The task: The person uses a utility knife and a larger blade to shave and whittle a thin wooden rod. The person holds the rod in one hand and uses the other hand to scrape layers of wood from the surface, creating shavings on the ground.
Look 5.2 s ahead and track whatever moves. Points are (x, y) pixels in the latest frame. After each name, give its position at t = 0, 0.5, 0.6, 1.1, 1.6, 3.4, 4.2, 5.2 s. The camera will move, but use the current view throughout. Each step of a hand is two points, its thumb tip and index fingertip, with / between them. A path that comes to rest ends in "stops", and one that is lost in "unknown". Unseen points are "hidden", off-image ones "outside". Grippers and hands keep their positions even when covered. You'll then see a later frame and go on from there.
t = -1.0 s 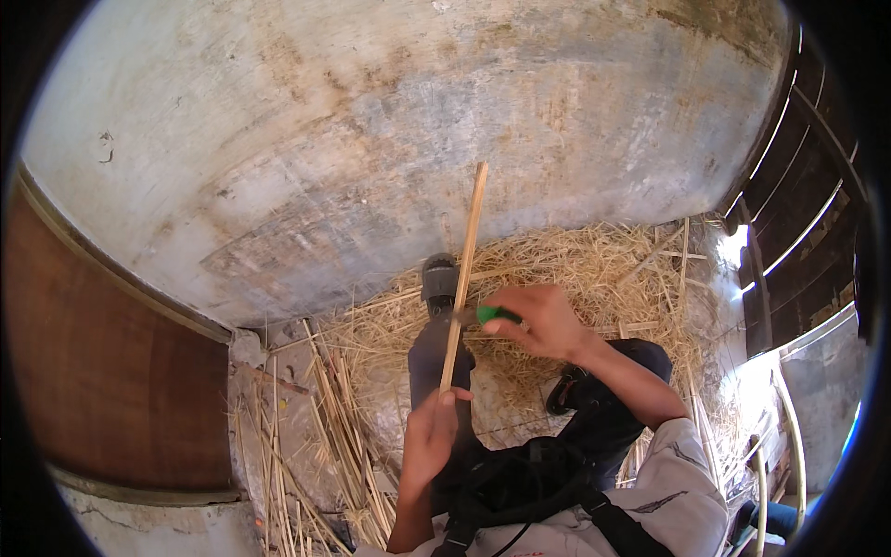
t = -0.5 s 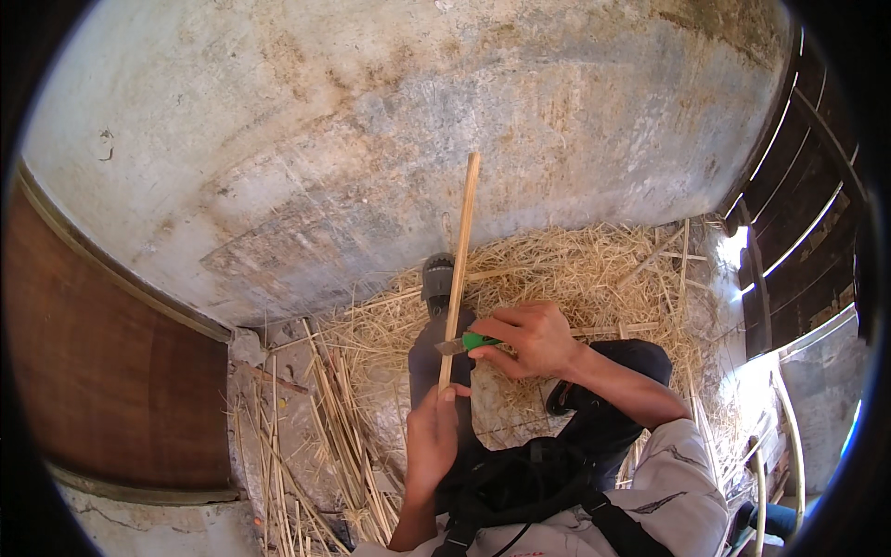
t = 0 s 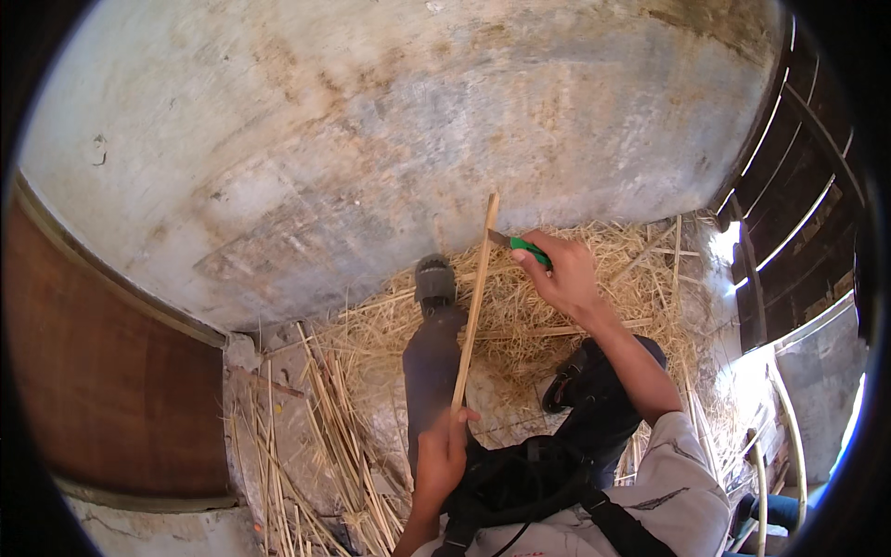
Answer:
thin wooden rod: (475, 305) (446, 277) (447, 277) (453, 272) (455, 272) (509, 297) stops
green utility knife: (522, 245) (494, 296) (484, 314) (474, 331) (483, 306) (553, 241) stops
left hand: (459, 414)/(472, 417) (444, 391)/(455, 386) (445, 390)/(452, 381) (452, 387)/(446, 376) (450, 388)/(448, 380) (469, 409)/(466, 373) (468, 412)/(466, 375) (468, 411)/(470, 381)
right hand: (515, 255)/(522, 247) (487, 312)/(494, 291) (482, 329)/(487, 307) (473, 345)/(479, 323) (481, 309)/(488, 288) (518, 255)/(514, 257) (516, 258)/(527, 259) (525, 257)/(529, 258)

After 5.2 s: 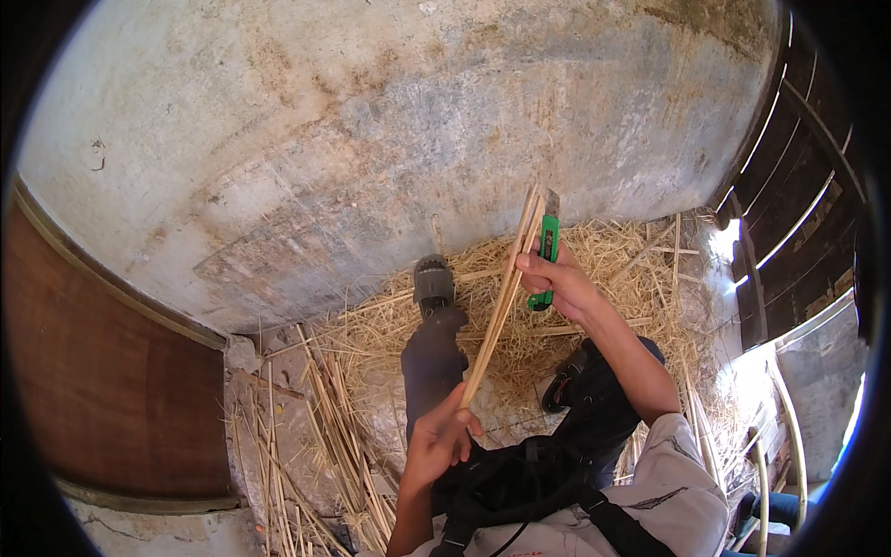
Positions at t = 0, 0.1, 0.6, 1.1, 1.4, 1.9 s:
thin wooden rod: (505, 297) (505, 297) (504, 295) (455, 274) (447, 273) (446, 266)
green utility knife: (548, 241) (549, 241) (546, 246) (483, 308) (460, 349) (459, 339)
left hand: (464, 413)/(466, 382) (465, 413)/(467, 383) (462, 411)/(466, 383) (438, 387)/(453, 382) (435, 387)/(447, 378) (433, 379)/(445, 375)
right hand: (519, 258)/(523, 259) (519, 259)/(516, 254) (515, 264)/(497, 251) (480, 324)/(480, 303) (462, 363)/(468, 342) (462, 353)/(468, 332)

